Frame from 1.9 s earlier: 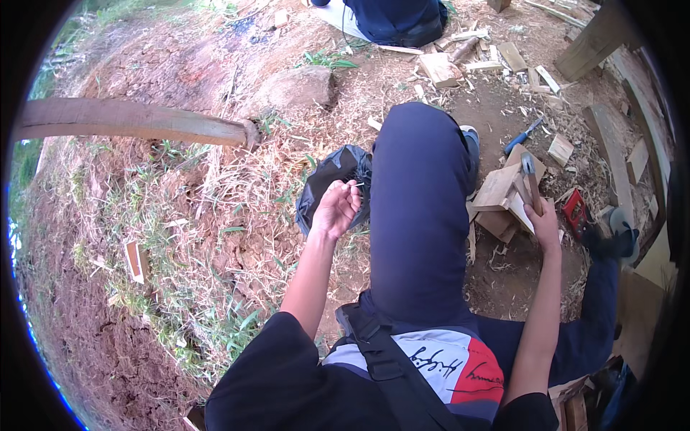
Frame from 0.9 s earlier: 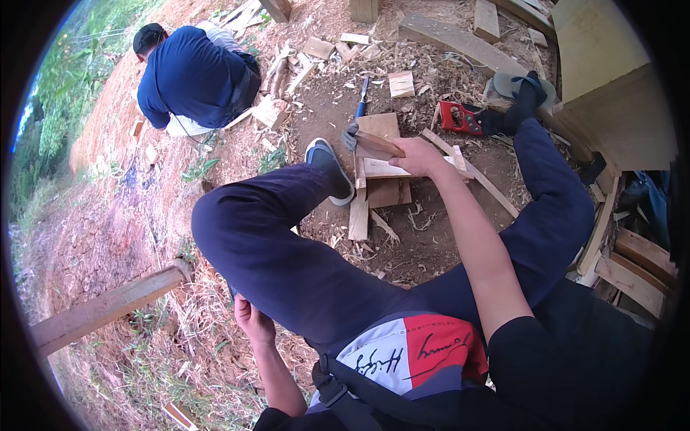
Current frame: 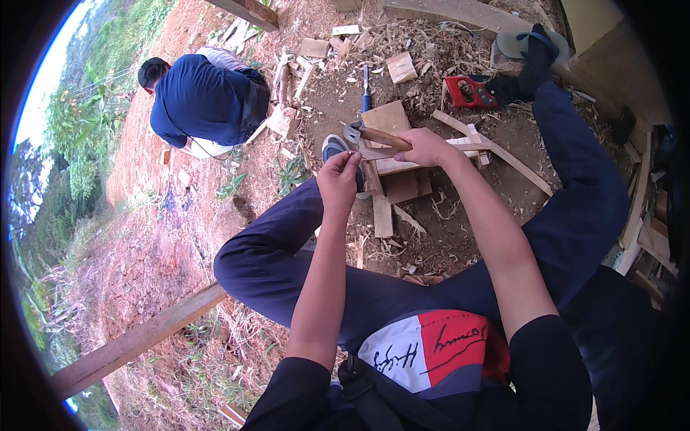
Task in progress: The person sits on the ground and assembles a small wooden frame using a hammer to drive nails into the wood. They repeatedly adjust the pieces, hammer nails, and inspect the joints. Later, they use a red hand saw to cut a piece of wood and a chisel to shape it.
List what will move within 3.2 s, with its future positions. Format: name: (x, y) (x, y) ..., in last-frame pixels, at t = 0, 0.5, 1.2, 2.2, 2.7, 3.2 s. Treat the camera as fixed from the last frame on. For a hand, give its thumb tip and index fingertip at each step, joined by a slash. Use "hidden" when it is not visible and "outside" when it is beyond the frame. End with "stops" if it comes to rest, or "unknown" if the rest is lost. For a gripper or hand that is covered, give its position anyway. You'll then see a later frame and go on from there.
claw hammer with wooden handle: (382, 138) (378, 140) (383, 142) (402, 160) (390, 163) (390, 164)
small metal nail: (354, 153) (355, 152) (363, 151) (369, 152) stops
left hand: (356, 154)/(355, 154) (358, 154)/(353, 153) (365, 154)/(361, 152) stops
right hand: (397, 159)/(398, 148) (395, 162)/(394, 150) (395, 163)/(396, 146) (405, 179)/(420, 179) (399, 186)/(413, 180) (398, 187)/(412, 178)

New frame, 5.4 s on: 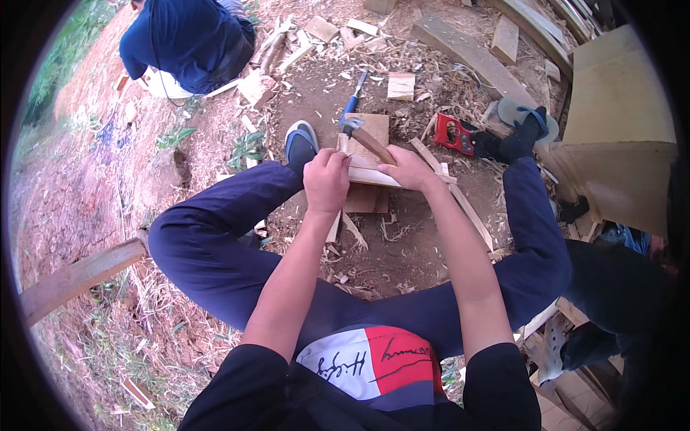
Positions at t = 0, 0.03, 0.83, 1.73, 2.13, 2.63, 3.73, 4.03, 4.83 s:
claw hammer with wooden handle: (370, 142) (370, 143) (375, 141) (398, 146) (406, 145) (438, 187) (392, 180) (407, 176) (403, 183)
wooden frame with two end plates: (383, 178) (383, 178) (383, 178) (364, 178) (376, 175) (376, 170) stops
left hand: (348, 159)/(344, 157) (347, 159)/(344, 157) (369, 176)/(370, 179) (375, 154)/(383, 160) stops
right hand: (378, 167)/(383, 157) (377, 167)/(383, 157) (376, 167)/(380, 156) (392, 161)/(395, 156) (400, 163)/(408, 151) (433, 204)/(432, 204) (392, 199)/(398, 198) (394, 200)/(399, 202) (383, 209)/(390, 207)

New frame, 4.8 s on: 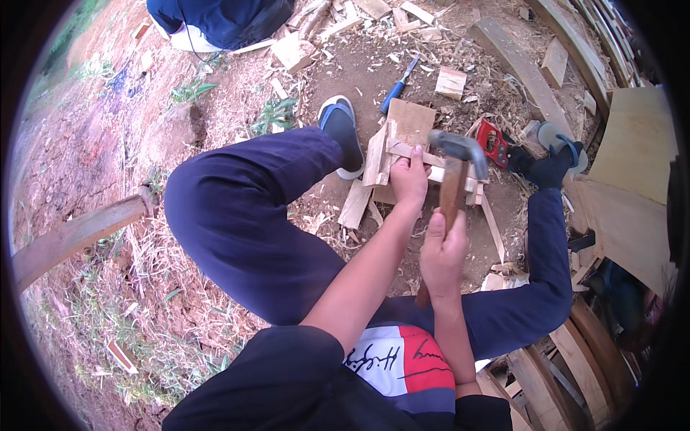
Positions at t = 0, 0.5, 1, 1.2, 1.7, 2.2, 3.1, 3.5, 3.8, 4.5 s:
claw hammer with wooden handle: (452, 190) (449, 180) (425, 175) (461, 177) (440, 174) (426, 177) (457, 178) (428, 180) (426, 181) (421, 182)
right hand: (429, 213)/(433, 211) (433, 206)/(441, 193) (433, 201)/(440, 196) (442, 202)/(448, 197) (435, 202)/(442, 195) (430, 202)/(438, 200) (451, 201)/(450, 204) (432, 206)/(441, 199) (431, 208)/(441, 200) (428, 203)/(436, 200)

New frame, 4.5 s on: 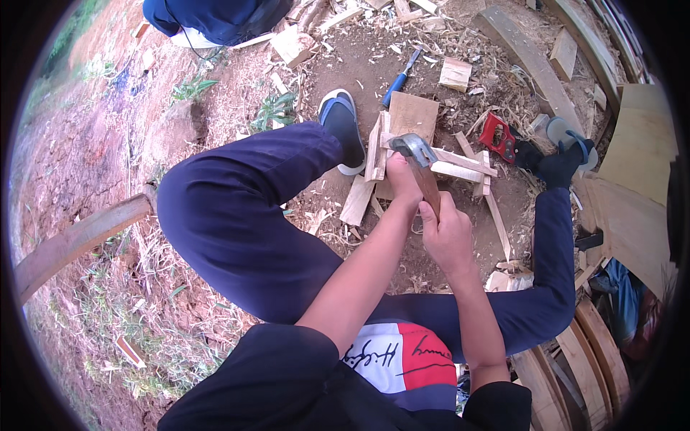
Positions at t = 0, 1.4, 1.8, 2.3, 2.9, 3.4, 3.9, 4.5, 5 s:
claw hammer with wooden handle: (425, 180) (434, 178) (428, 174) (499, 183) (459, 169) (479, 175) (435, 167) (420, 169) (479, 131)
right hand: (431, 202)/(440, 199) (433, 207)/(444, 197) (428, 195)/(437, 188) (454, 207)/(461, 196) (443, 203)/(455, 196) (441, 198)/(450, 196) (434, 192)/(445, 189) (423, 187)/(440, 186) (478, 158)/(470, 166)

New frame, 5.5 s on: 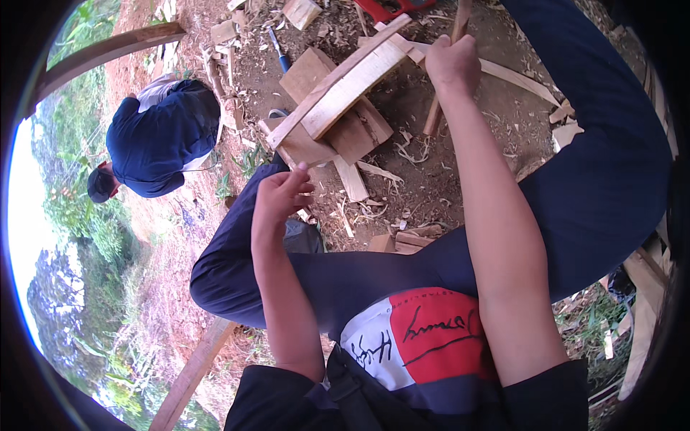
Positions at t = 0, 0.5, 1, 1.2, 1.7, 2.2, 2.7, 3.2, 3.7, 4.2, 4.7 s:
wooden frame with two end plates: (350, 94) (350, 89) (316, 84) (303, 90) (252, 108) (226, 175) (361, 108) (344, 154) (356, 176) (355, 171) (350, 133)
thin wooden strip: (337, 79) (341, 72) (275, 66) (249, 79) (146, 137) (118, 278) (137, 231) (261, 175) (346, 197) (272, 196) (296, 132)
left hand: (302, 163)/(306, 178) (275, 111)/(259, 112) (277, 121)/(275, 127) (257, 123)/(260, 136) (192, 162)/(217, 169) (150, 286)/(189, 261) (148, 265)/(178, 242) (258, 214)/(290, 212) (328, 219)/(356, 224) (277, 214)/(287, 202) (299, 165)/(316, 149)
right hand: (442, 38)/(456, 48) (440, 71)/(460, 64) (368, 77)/(362, 38) (328, 60)/(357, 10) (242, 54)/(235, 12) unknown

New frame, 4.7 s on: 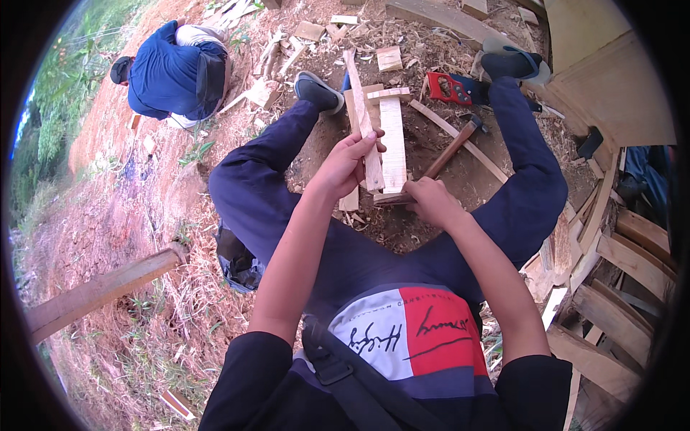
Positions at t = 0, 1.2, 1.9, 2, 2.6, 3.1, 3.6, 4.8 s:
claw hammer with wooden handle: (454, 147) (449, 155) (483, 236) (479, 238) (459, 224) (456, 218) (438, 210) (477, 204)
thin wooden strip: (363, 121) (388, 136) (396, 142) (396, 141) (400, 138) (403, 139) (404, 139) (397, 145)
left hand: (371, 134)/(383, 134) (398, 152)/(401, 159) (409, 153)/(410, 158) (408, 153)/(410, 159) (413, 155)/(412, 159) (417, 155)/(414, 159) (416, 154)/(415, 160) (412, 161)/(411, 166)
right hand: (413, 207)/(411, 193) (461, 119)/(461, 124) (481, 212)/(469, 200) (475, 218)/(466, 206) (455, 240)/(455, 218) (455, 235)/(455, 217) (446, 220)/(444, 219) (475, 222)/(462, 224)

